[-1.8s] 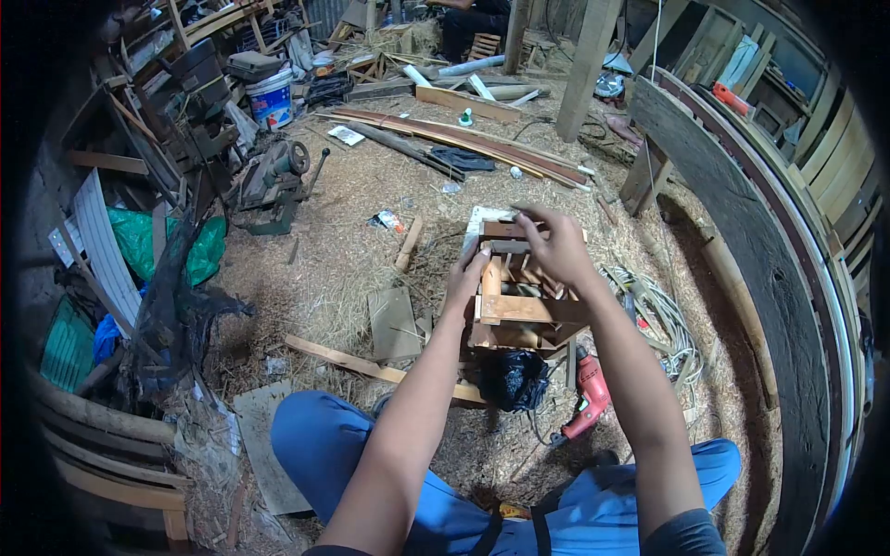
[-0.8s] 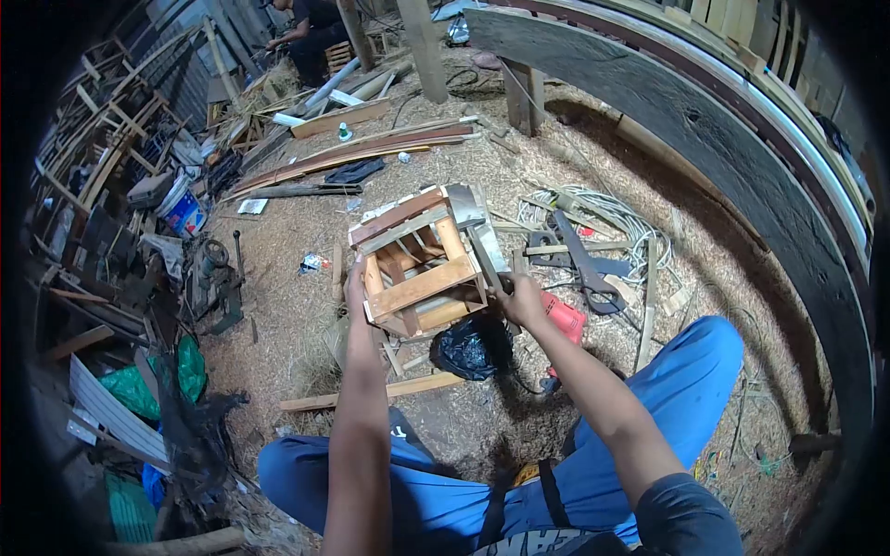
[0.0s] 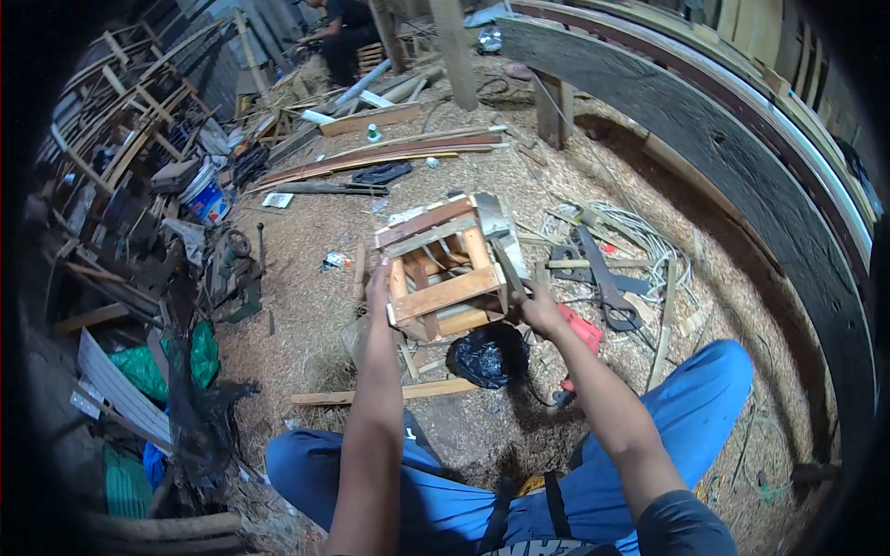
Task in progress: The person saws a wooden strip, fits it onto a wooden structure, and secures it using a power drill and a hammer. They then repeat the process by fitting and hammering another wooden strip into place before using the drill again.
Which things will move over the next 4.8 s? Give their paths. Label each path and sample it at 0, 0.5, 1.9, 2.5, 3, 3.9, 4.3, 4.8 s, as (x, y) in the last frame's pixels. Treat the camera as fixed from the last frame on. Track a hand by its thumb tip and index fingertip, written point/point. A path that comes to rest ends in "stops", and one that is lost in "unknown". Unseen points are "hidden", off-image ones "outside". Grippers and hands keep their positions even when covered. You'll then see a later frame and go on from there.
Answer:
hammer with wooden handle: (509, 268) (463, 207) (411, 258) (394, 230) (390, 210) (400, 210) (396, 210) (399, 233)
right hand: (512, 290)/(514, 278) (518, 241)/(498, 206) (487, 282)/(434, 252) (476, 270)/(426, 236) (477, 261)/(426, 218) (479, 264)/(432, 222) (477, 264)/(430, 223) (481, 278)/(430, 240)

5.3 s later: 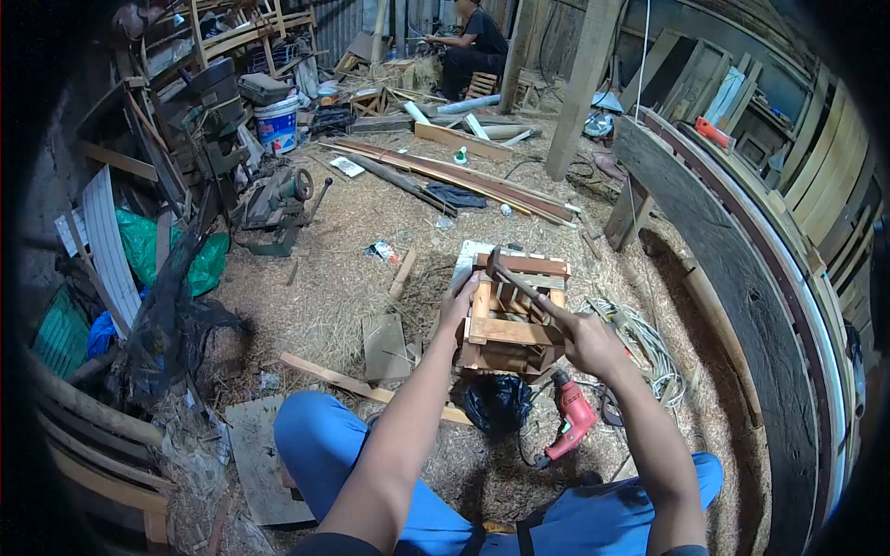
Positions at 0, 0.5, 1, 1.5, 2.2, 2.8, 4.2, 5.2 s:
hammer with wooden handle: (526, 289) (526, 278) (540, 249) (526, 295) (612, 362) (595, 407) (605, 404) hidden
weathered wooden strip: hidden hidden hidden hidden (568, 357) (568, 357) (565, 349) (599, 341)
left hand: (474, 274)/(475, 269) (475, 274)/(474, 268) (474, 272)/(475, 268) (474, 272)/(478, 269) (433, 324)/(439, 330) (498, 393)/(490, 378) (538, 391)/(541, 375) (537, 393)/(538, 381)
right hand: (571, 334)/(545, 293) (568, 333)/(546, 290) (576, 316)/(562, 264) (572, 341)/(547, 301) (611, 385)/(617, 377) (596, 426)/(604, 418) (554, 370)/(551, 359) (610, 338)/(606, 339)

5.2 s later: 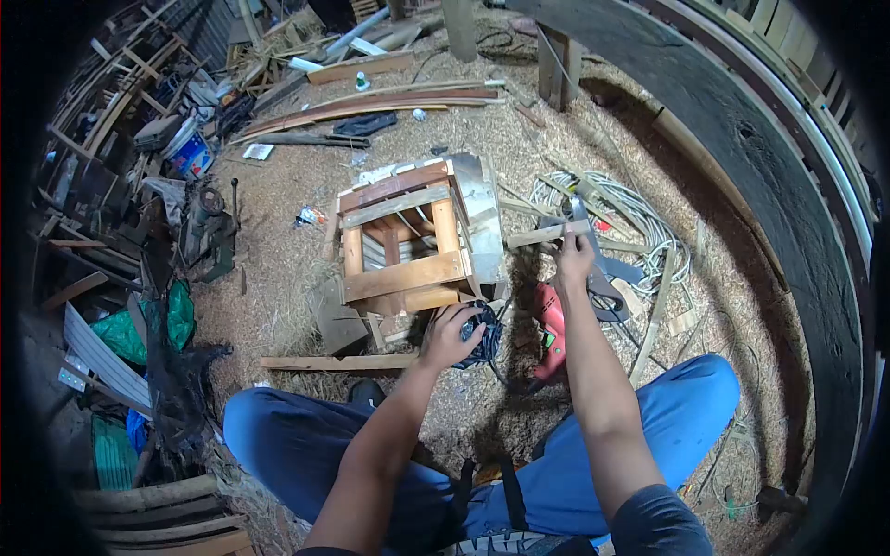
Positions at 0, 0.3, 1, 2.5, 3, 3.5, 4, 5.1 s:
weathered wooden strip: (547, 234) (556, 227) (436, 182) (391, 223) (394, 225) (390, 225) (397, 222) (532, 218)
left hand: (481, 323)/(478, 308) (481, 335)/(479, 319) (335, 280)/(333, 268) (347, 233)/(342, 224) (345, 234)/(343, 227) (338, 239)/(342, 228) (337, 239)/(342, 230) (327, 280)/(340, 281)
right hand: (564, 224)/(560, 226) (585, 220)/(603, 207) (502, 157)/(500, 161) (457, 210)/(459, 204) (457, 209)/(460, 200) (451, 211)/(459, 201) (470, 197)/(463, 193) (579, 219)/(572, 213)

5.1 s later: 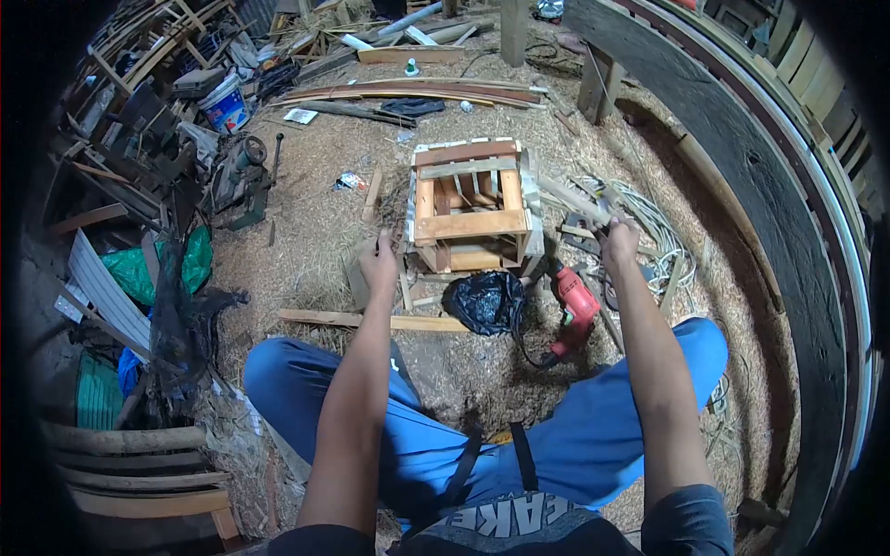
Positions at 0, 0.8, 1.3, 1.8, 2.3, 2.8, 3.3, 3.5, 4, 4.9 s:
weathered wooden strip: (574, 202) (584, 287) hidden hidden hidden hidden hidden hidden hidden hidden
pale thin wooden strip: (406, 292) (406, 292) (406, 292) (406, 288) (354, 270) (378, 165) (461, 180) stops
left hand: (383, 228)/(391, 233) (450, 303)/(445, 303) (415, 298)/(409, 301) (411, 295)/(403, 304) (340, 293)/(346, 293) (321, 181)/(321, 180) (409, 172)/(407, 175) (421, 173)/(418, 176) (412, 185)/(414, 178) (412, 187)/(413, 182)
right hand: (611, 210)/(605, 205) (609, 298)/(612, 295) (520, 305)/(515, 296) (464, 293)/(453, 284) (427, 291)/(414, 284) (481, 209)/(467, 192) (526, 169)/(524, 153) (509, 181)/(508, 168) (508, 180)/(508, 168) (518, 179)/(521, 170)

